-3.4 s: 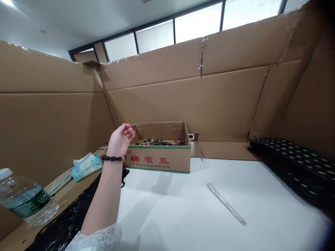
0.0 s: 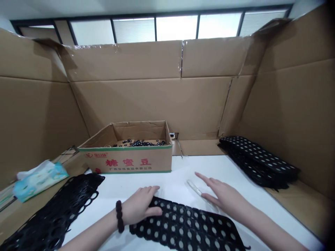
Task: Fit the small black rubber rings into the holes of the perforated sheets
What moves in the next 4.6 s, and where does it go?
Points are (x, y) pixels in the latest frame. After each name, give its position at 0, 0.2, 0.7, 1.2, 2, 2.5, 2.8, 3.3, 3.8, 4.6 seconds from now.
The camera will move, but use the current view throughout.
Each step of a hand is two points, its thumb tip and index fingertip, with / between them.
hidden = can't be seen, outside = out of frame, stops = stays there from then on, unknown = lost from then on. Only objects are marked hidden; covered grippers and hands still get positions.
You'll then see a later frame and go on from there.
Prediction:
black perforated rubber sheet: (187, 226) (183, 223) (173, 219) (176, 216) (188, 209) (189, 208) (193, 211) stops
white pen-shaped tool: (199, 192) (199, 192) (191, 203) (190, 211) (195, 196) (183, 186) (169, 192) (172, 192) (170, 196) (166, 201)
left hand: (161, 215)/(161, 194) (149, 207)/(149, 201) (143, 170)/(143, 162) (129, 160)/(130, 152) (129, 159)/(130, 150) (154, 195)/(156, 191) (149, 196)/(152, 194) (154, 195)/(153, 197) (153, 196)/(153, 195) (151, 193)/(152, 195)
right hand: (207, 195)/(198, 176) (204, 194)/(188, 184) (188, 204)/(185, 200) (183, 229)/(182, 206) (190, 211)/(188, 196) (179, 182)/(176, 180) (165, 188)/(167, 190) (170, 188)/(171, 191) (167, 192)/(169, 194) (166, 197)/(164, 197)

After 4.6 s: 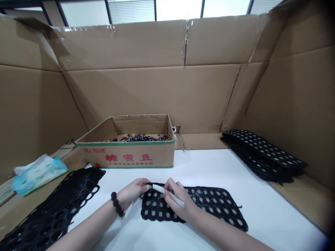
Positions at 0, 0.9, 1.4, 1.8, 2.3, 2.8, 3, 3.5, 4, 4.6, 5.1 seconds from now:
black perforated rubber sheet: (194, 205) (195, 205) (195, 205) (196, 205) (196, 205) (195, 206) (195, 205) (196, 205) (196, 205) (206, 206) (207, 207)
white pen-shaped tool: (169, 195) (166, 196) (171, 194) (175, 196) (172, 198) (168, 197) (172, 193) (172, 196) (171, 195) (179, 192) (183, 201)
left hand: (153, 187)/(153, 189) (151, 186)/(152, 190) (154, 185)/(152, 189) (155, 186)/(153, 188) (155, 190)/(151, 193) (155, 190)/(156, 192) (154, 188)/(151, 192) (153, 193)/(151, 194) (155, 190)/(152, 194) (163, 194)/(163, 196) (160, 197)/(155, 201)
right hand: (168, 191)/(167, 192) (165, 192)/(164, 198) (168, 190)/(171, 199) (171, 192)/(173, 205) (169, 192)/(172, 204) (167, 192)/(166, 197) (169, 189)/(170, 198) (169, 191)/(171, 204) (169, 190)/(172, 202) (178, 188)/(183, 198) (179, 196)/(178, 203)

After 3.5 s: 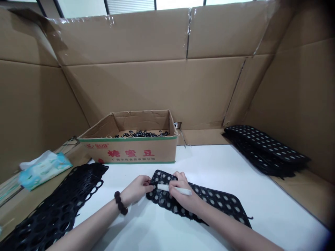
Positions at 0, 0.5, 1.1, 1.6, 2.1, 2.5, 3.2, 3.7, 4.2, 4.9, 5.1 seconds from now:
black perforated rubber sheet: (198, 198) (197, 198) (207, 199) (209, 201) (209, 203) (210, 204) (210, 203) (208, 206) (205, 207) stops
white pen-shaped tool: (174, 190) (173, 189) (181, 186) (185, 194) (184, 200) (180, 205) (189, 186) (190, 184) (188, 188) (186, 194) (182, 194)
left hand: (155, 187)/(153, 188) (157, 184)/(155, 188) (166, 188)/(165, 190) (163, 191)/(157, 195) (160, 195)/(155, 198) (161, 194)/(156, 198) (162, 195)/(159, 196) (164, 184)/(163, 179) (161, 188)/(165, 187) (167, 184)/(167, 188) (166, 186)/(168, 188)
right hand: (171, 185)/(173, 197) (171, 184)/(174, 196) (180, 182)/(185, 191) (182, 190)/(180, 197) (180, 195)/(180, 206) (176, 201)/(175, 205) (184, 180)/(182, 190) (186, 177)/(180, 181) (185, 181)/(182, 190) (181, 187)/(181, 194) (180, 188)/(179, 193)

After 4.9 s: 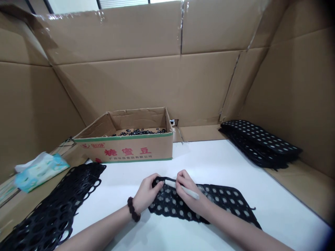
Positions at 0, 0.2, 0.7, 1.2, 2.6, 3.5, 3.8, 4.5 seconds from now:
white pen-shaped tool: (182, 189) (179, 189) (183, 185) (184, 189) (183, 189) (174, 197) (180, 186) (185, 192)
left hand: (164, 180)/(164, 184) (163, 182)/(164, 184) (165, 177)/(163, 182) (167, 189)/(164, 190) (164, 185)/(166, 178) (162, 191)/(161, 191) (166, 188)/(165, 189) (166, 194)/(163, 195)
right hand: (177, 182)/(177, 189) (176, 183)/(176, 188) (180, 180)/(180, 187) (180, 184)/(181, 194) (178, 184)/(181, 198) (172, 191)/(172, 197) (178, 181)/(182, 192) (179, 188)/(180, 199)

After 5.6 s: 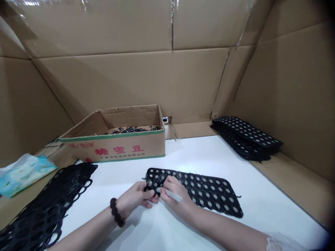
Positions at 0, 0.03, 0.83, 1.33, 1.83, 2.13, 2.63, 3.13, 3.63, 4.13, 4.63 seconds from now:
white pen-shaped tool: (170, 194) (170, 194) (180, 173) (180, 179) (174, 185) (180, 178) (181, 184) (176, 188) (178, 185) (179, 187) (175, 190)
left hand: (157, 190)/(157, 193) (157, 191)/(157, 193) (158, 177)/(162, 168) (160, 179)/(161, 179) (159, 180)/(161, 181) (159, 178)/(160, 180) (161, 188)/(157, 187) (161, 185)/(160, 188) (158, 191)/(158, 183) (159, 188)/(155, 190) (160, 188)/(159, 189)
right hand: (164, 189)/(167, 197) (164, 189)/(166, 197) (172, 171)/(168, 176) (170, 176)/(171, 183) (167, 178)/(168, 182) (170, 176)/(173, 185) (171, 181)/(174, 189) (169, 180)/(169, 184) (169, 183)/(175, 192) (169, 183)/(174, 191) (167, 183)/(170, 188)

